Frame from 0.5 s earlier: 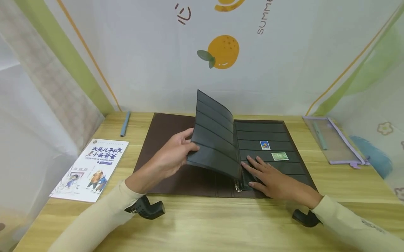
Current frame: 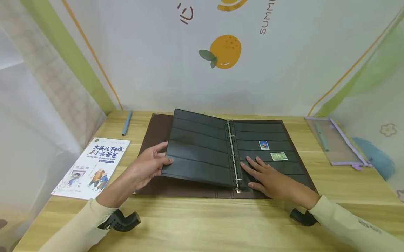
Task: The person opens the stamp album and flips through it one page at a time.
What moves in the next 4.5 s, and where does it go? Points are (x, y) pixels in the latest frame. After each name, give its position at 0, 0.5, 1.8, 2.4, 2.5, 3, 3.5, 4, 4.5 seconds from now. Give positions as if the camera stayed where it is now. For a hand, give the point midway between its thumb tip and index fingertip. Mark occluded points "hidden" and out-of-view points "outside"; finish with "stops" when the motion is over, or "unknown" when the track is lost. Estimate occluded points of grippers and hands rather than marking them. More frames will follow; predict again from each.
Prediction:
left hand: (169, 151) (171, 163) unknown
right hand: (245, 175) (244, 175) (280, 126) (286, 122) (287, 120) (293, 122) (305, 132) (280, 101) (271, 98)

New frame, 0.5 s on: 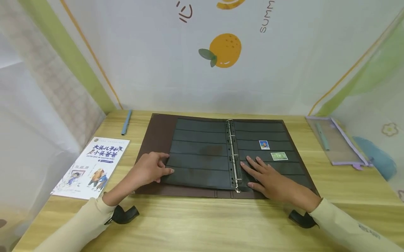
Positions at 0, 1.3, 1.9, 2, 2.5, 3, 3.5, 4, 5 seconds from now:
right hand: (244, 175) (280, 126) (287, 121) (287, 120) (293, 122) (305, 132) (281, 101) (271, 98) (228, 148)

